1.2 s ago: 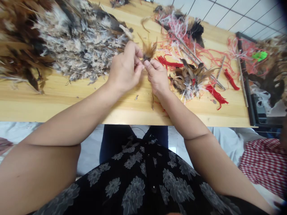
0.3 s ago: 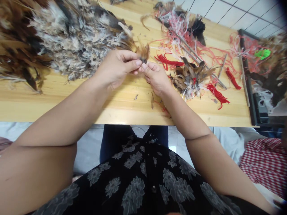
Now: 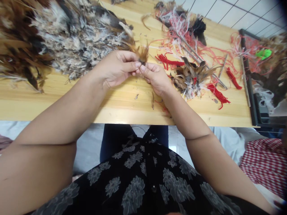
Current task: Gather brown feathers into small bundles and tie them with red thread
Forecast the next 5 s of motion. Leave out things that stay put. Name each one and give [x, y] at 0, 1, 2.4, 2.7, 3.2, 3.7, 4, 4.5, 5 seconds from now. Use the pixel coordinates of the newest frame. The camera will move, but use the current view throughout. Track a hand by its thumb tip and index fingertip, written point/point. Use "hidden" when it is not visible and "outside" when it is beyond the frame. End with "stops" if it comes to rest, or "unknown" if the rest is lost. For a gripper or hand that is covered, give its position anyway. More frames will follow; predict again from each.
small brown feather bundle: [142, 57] [133, 46] [140, 51] [141, 54] [131, 47] [133, 48] [132, 48] [138, 52] [146, 50]
left hand: [148, 71]/[136, 66] [144, 56]/[130, 57] [147, 60]/[134, 60] [147, 65]/[137, 66] [139, 54]/[130, 53] [141, 58]/[133, 59] [145, 62]/[135, 59] [150, 66]/[137, 64] [151, 67]/[142, 63]
right hand: [128, 60]/[137, 71] [125, 62]/[139, 70] [136, 63]/[138, 69] [140, 68]/[139, 72] [136, 61]/[139, 66] [132, 61]/[139, 71] [131, 59]/[138, 69] [130, 64]/[136, 70] [136, 51]/[141, 70]

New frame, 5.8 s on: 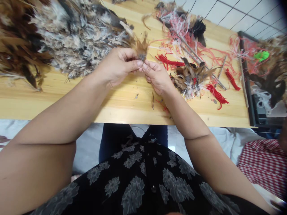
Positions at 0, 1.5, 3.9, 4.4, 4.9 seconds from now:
small brown feather bundle: [141, 51] [133, 45] [149, 49] [146, 52] [142, 54]
left hand: [150, 67]/[139, 66] [142, 55]/[134, 55] [129, 55]/[113, 54] [148, 61]/[134, 59] [148, 65]/[134, 62]
right hand: [131, 53]/[138, 70] [131, 50]/[140, 66] [141, 51]/[145, 68] [136, 55]/[139, 68] [133, 61]/[136, 71]

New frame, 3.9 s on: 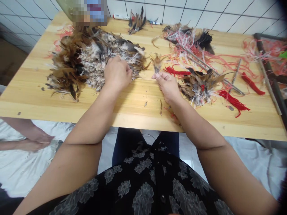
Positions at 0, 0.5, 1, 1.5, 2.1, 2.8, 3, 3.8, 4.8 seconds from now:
small brown feather bundle: [157, 64] [154, 67] [151, 68] [150, 68] [156, 66] [155, 67] [156, 66] [152, 68] [149, 67]
left hand: [140, 70]/[128, 72] [155, 74]/[144, 74] [156, 77]/[144, 76] [153, 73]/[143, 72] [132, 61]/[120, 60] [127, 59]/[116, 62] unknown
right hand: [149, 67]/[153, 80] [146, 70]/[148, 80] [143, 75]/[146, 83] [146, 74]/[149, 84] [150, 71]/[153, 80] [149, 73]/[151, 81] [148, 71]/[151, 81] [144, 75]/[147, 80] [143, 74]/[147, 85]

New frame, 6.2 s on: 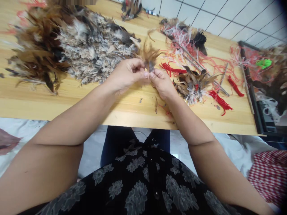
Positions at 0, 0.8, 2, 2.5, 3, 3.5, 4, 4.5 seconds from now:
small brown feather bundle: [149, 60] [152, 53] [150, 62] [147, 64] [156, 57] [147, 60] stops
left hand: [155, 75]/[145, 73] [146, 59]/[140, 60] [142, 75]/[139, 75] [141, 72]/[141, 72] [139, 65]/[137, 62] unknown
right hand: [139, 68]/[148, 78] [145, 61]/[153, 75] [146, 70]/[146, 77] [145, 74]/[146, 79] [148, 66]/[148, 76] [142, 70]/[144, 80] [137, 72]/[143, 80] [134, 68]/[145, 78]

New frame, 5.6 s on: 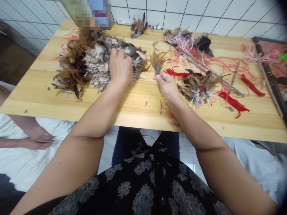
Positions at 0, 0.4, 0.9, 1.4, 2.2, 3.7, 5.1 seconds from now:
small brown feather bundle: [157, 64] [158, 64] [158, 64] [153, 67] [151, 69] [162, 64] [163, 65]
left hand: [142, 63]/[134, 66] [135, 65]/[127, 67] [156, 76]/[147, 76] [156, 78]/[147, 76] [155, 76]/[148, 77] [156, 83]/[151, 82] [136, 65]/[141, 61]
right hand: [147, 69]/[155, 81] [151, 67]/[155, 79] [152, 69]/[152, 78] [148, 73]/[150, 76] [150, 78]/[150, 82] [153, 70]/[153, 80] [154, 71]/[154, 80]

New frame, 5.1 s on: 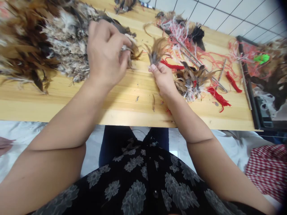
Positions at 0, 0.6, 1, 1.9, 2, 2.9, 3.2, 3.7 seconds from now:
small brown feather bundle: [156, 54] [159, 53] [153, 56] [151, 58] [148, 58] [145, 61] [150, 56] [154, 55]
left hand: [124, 50]/[131, 46] [130, 62]/[133, 64] [136, 65]/[134, 65] [140, 65]/[142, 70] [140, 67]/[141, 71] [142, 67]/[143, 69] [131, 61]/[135, 63] [135, 64]/[137, 63]
right hand: [146, 61]/[146, 72] [149, 57]/[147, 69] [140, 62]/[144, 71] [140, 63]/[144, 73] [138, 65]/[143, 74] [137, 70]/[143, 76] [141, 64]/[144, 74] [144, 62]/[145, 72]

